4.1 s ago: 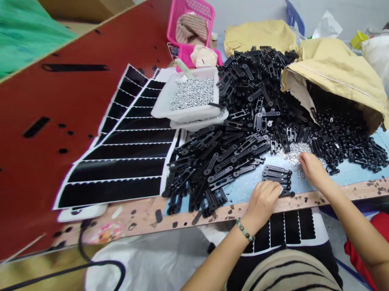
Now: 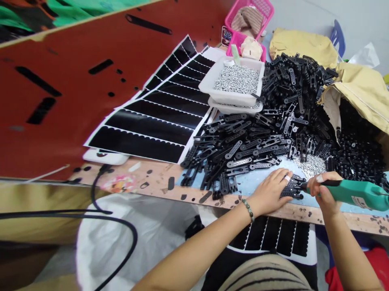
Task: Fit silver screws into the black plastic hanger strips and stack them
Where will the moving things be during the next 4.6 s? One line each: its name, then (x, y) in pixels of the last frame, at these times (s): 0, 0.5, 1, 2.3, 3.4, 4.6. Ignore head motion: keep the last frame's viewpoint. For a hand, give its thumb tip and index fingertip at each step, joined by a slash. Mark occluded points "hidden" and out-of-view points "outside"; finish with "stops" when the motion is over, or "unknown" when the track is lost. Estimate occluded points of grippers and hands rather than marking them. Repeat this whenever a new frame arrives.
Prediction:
green electric screwdriver: (354, 193) (355, 202) (356, 211) (354, 203) (386, 215) (386, 215)
black scalloped sticker strip: hidden hidden hidden hidden (324, 243) (332, 237)
left hand: (292, 201)/(294, 175) (292, 200)/(295, 175) (292, 201)/(294, 175) (292, 196)/(295, 175) (285, 262)/(300, 257) (310, 236)/(318, 229)

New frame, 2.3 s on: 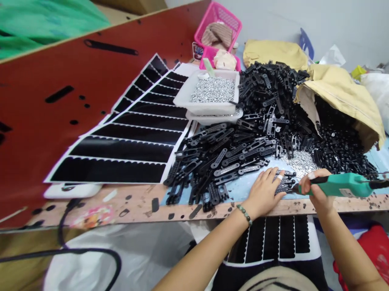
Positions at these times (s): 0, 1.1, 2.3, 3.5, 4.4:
green electric screwdriver: (342, 186) (375, 193) stops
black scalloped sticker strip: hidden (324, 232) (330, 225) (271, 214) (268, 208)
left hand: (285, 193)/(285, 172) (289, 260)/(303, 252) (310, 228)/(316, 220) (262, 217)/(277, 202) (270, 208)/(278, 203)
right hand: (311, 187)/(312, 182) (337, 239)/(334, 228) (338, 221)/(331, 228) (286, 189)/(290, 197) (279, 205)/(277, 195)

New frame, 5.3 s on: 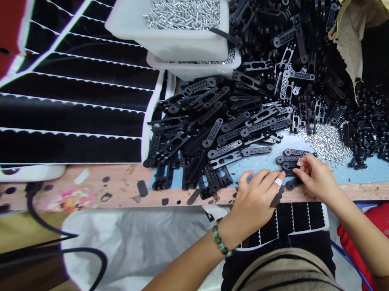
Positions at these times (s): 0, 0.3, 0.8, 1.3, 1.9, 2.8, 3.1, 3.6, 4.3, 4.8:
bunch of black plastic hanger strips: (293, 165) (293, 165) (293, 165) (293, 165) (293, 165) (293, 165) (293, 165) (293, 165) (293, 173) (298, 174)
black scalloped sticker strip: (277, 196) (274, 194) (281, 192) (284, 189) (263, 180) (274, 188) (275, 187) (272, 189) (278, 178) (283, 175)
left hand: (273, 193)/(285, 178) (277, 189)/(288, 182) (281, 186)/(289, 172) (280, 184)/(291, 168) (270, 177)/(279, 159) (274, 181)/(283, 164) (274, 181)/(284, 163) (269, 184)/(282, 165) (274, 182)/(287, 167) (282, 170)/(291, 154)
right hand: (296, 169)/(297, 167) (288, 190)/(282, 187) (300, 163)/(297, 165) (300, 163)/(300, 165) (300, 166)/(295, 165) (292, 158)/(290, 161) (293, 158)/(291, 160) (294, 157)/(293, 159) (288, 171)/(284, 163) (307, 150)/(302, 152)

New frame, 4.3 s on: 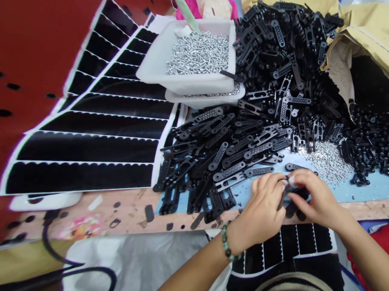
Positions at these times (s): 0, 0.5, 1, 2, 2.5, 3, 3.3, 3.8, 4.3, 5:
bunch of black plastic hanger strips: (297, 192) (301, 192) (301, 192) (297, 188) (307, 189) (294, 199) (292, 193) (291, 195) (294, 191) (292, 182)
left hand: (278, 202)/(291, 186) (286, 189)/(294, 172) (287, 189)/(295, 172) (297, 202)/(298, 170) (303, 202)/(299, 172) (287, 197)/(290, 192) (280, 200)/(282, 194) (279, 204)/(288, 183) (299, 216)/(286, 177) (292, 224)/(299, 211)
right hand: (291, 190)/(287, 183) (309, 168)/(305, 169) (303, 166)/(299, 168) (299, 189)/(296, 173) (332, 190)/(320, 172) (307, 171)/(304, 180) (300, 168)/(300, 170) (293, 204)/(286, 197) (308, 209)/(310, 201) (309, 197)/(306, 199)

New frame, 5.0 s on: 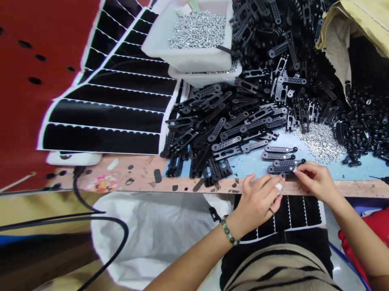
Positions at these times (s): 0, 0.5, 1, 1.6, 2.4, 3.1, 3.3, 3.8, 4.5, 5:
black scalloped sticker strip: hidden hidden hidden hidden hidden hidden hidden (321, 207) (327, 216) (325, 203)
left hand: (279, 196)/(287, 185) (280, 196)/(286, 185) (286, 199)/(287, 183) (289, 202)/(292, 181) (279, 164)/(288, 151) (268, 186)/(276, 177) (272, 186)/(280, 176) (290, 206)/(302, 198) (325, 207)/(322, 201) (326, 208)/(335, 204)
right hand: (297, 173)/(295, 175) (297, 172)/(295, 176) (292, 176)/(297, 163) (293, 182)/(293, 168) (301, 165)/(301, 167) (285, 163)/(284, 165) (285, 165)/(283, 165) (336, 198)/(336, 198) (352, 200)/(340, 198) (330, 210)/(333, 192)

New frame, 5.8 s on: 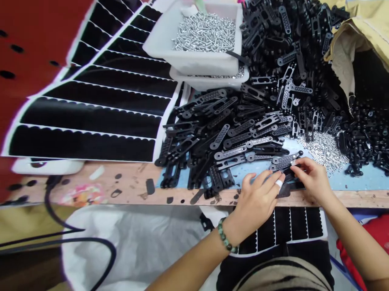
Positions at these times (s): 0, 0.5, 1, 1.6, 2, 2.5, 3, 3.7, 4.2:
bunch of black plastic hanger strips: (288, 170) (288, 170) (288, 170) (286, 174) (288, 173) (291, 175) (291, 175) (296, 176) (296, 180)
black scalloped sticker strip: (283, 190) (285, 187) (276, 180) (275, 182) (267, 171) hidden hidden hidden hidden
left hand: (275, 192)/(285, 179) (277, 189)/(287, 176) (269, 183)/(280, 172) (271, 185)/(278, 171) (268, 179)/(281, 167) (275, 179)/(279, 165) (276, 180)/(281, 166) (293, 191)/(291, 162) (296, 191)/(295, 163)
right hand: (292, 168)/(293, 168) (292, 168)/(292, 168) (285, 178)/(282, 175) (286, 164)/(287, 163) (281, 179)/(277, 174) (289, 157)/(287, 160) (289, 156)/(287, 159) (291, 192)/(284, 172) (303, 184)/(296, 167)

